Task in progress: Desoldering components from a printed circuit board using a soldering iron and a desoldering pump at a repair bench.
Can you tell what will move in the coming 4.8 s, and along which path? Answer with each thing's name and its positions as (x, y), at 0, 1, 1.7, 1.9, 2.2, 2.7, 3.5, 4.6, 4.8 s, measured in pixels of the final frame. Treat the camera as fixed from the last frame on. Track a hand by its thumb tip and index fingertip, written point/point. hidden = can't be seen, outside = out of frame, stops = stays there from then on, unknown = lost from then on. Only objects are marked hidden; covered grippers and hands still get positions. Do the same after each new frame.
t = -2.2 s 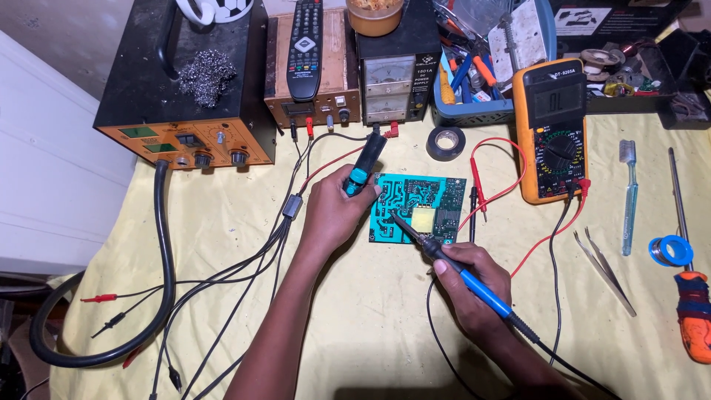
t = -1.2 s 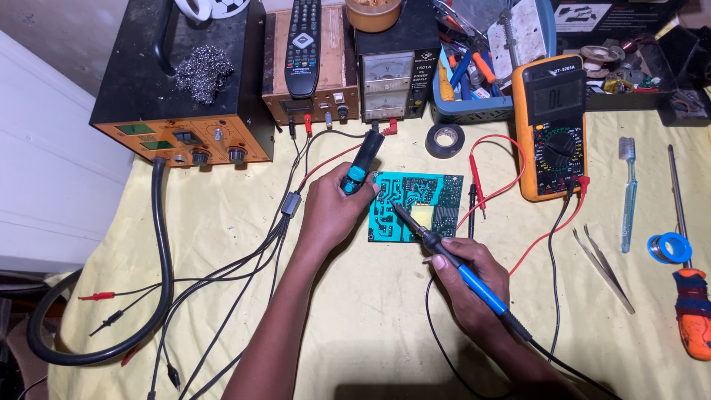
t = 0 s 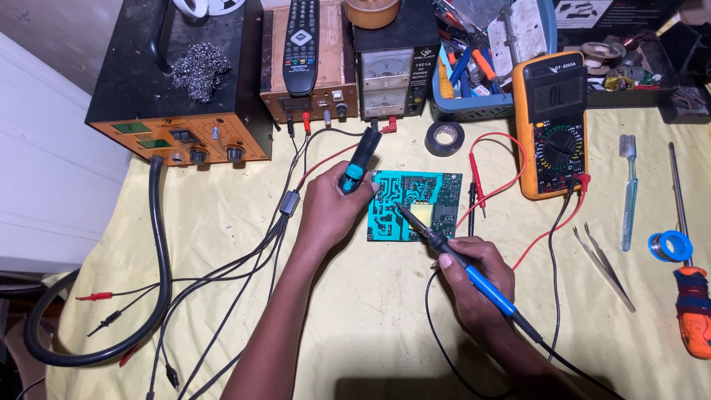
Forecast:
blue-handled soldering iron: (469, 270) (469, 267) (469, 267) (469, 266) (469, 267) (469, 267) (468, 267) (482, 262) (470, 272)
right hand: (446, 259)/(451, 244) (446, 256)/(452, 243) (445, 256)/(450, 242) (445, 256)/(450, 243) (444, 256)/(449, 241) (444, 256)/(449, 241) (443, 254)/(448, 243) (460, 252)/(475, 235) (447, 262)/(455, 245)

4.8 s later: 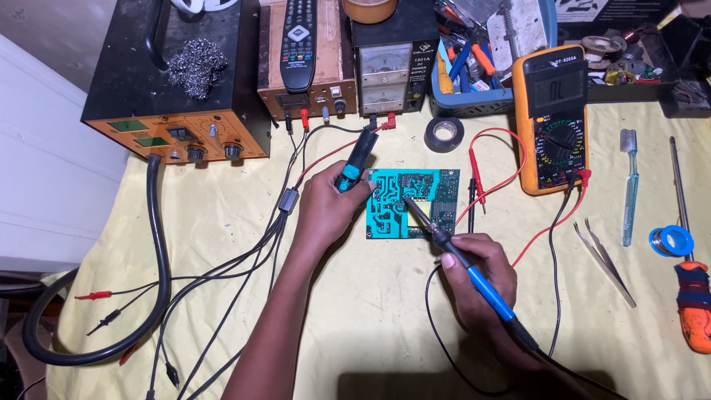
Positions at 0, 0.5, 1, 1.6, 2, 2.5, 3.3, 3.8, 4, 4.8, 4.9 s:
right hand: (447, 259)/(455, 242) (436, 262)/(442, 247) (439, 262)/(445, 246) (436, 267)/(440, 252) (436, 266)/(440, 252) (436, 266)/(439, 254) (437, 265)/(439, 253) (435, 257)/(440, 251) stops

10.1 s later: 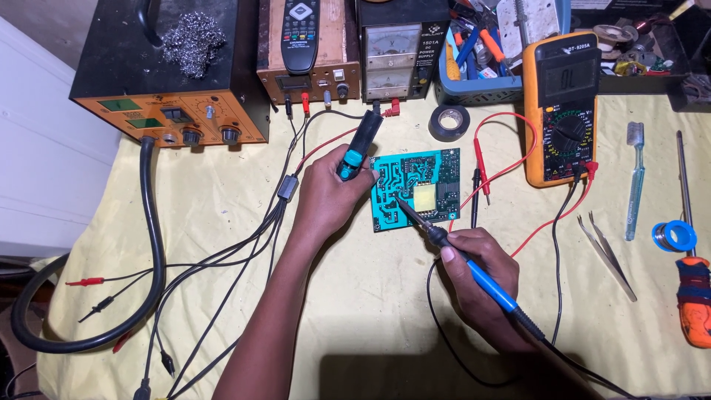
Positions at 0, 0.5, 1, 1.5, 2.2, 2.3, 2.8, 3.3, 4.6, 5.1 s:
blue-handled soldering iron: (469, 262) (468, 263) (485, 248) (490, 248) (483, 248) (484, 247) (486, 245) (471, 258) (462, 265) (461, 265)
right hand: (447, 252)/(448, 243) (444, 252)/(447, 246) (462, 231)/(460, 230) (469, 230)/(465, 226) (463, 233)/(461, 229) (464, 233)/(462, 228) (470, 233)/(468, 221) (449, 251)/(446, 237) (444, 256)/(439, 245) (441, 256)/(437, 244)

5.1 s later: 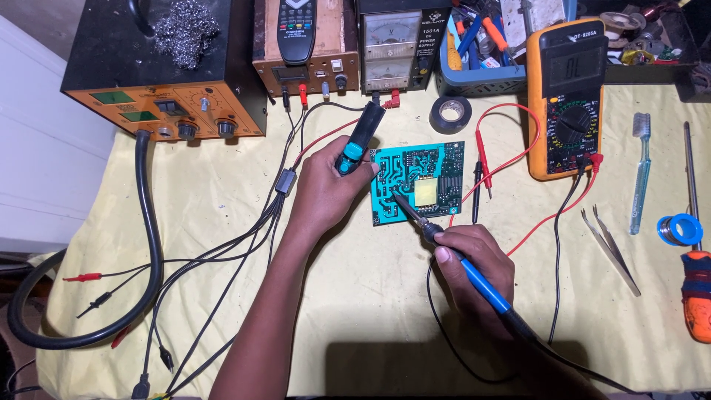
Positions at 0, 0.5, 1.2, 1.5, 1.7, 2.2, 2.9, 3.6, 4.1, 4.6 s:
right hand: (442, 251)/(437, 239) (441, 249)/(436, 238) (447, 234)/(445, 226) (444, 236)/(440, 226) (445, 236)/(440, 226) (445, 236)/(441, 226) (439, 238)/(438, 228) (438, 241)/(436, 229) stops

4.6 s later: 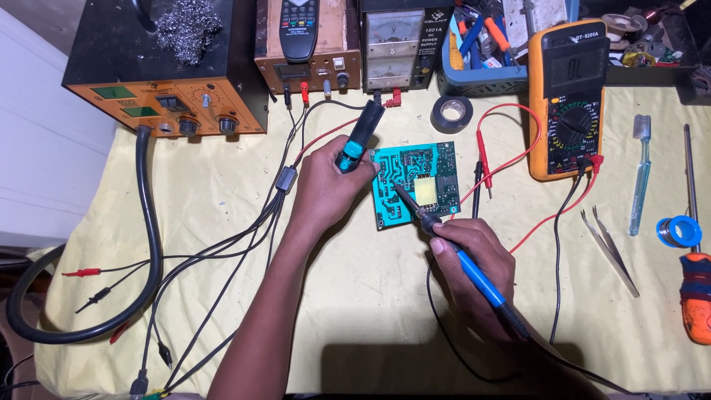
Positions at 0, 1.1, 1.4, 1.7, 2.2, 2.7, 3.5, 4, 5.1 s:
blue-handled soldering iron: (460, 253) (458, 255) (458, 255) (458, 255) (458, 255) (458, 255) (457, 254) (508, 247) (469, 250)
right hand: (437, 243)/(435, 230) (436, 243)/(434, 232) (437, 244)/(433, 231) (438, 244)/(434, 231) (438, 243)/(434, 231) (437, 243)/(433, 231) (435, 243)/(431, 232) (491, 234)/(492, 217) (441, 240)/(445, 223)

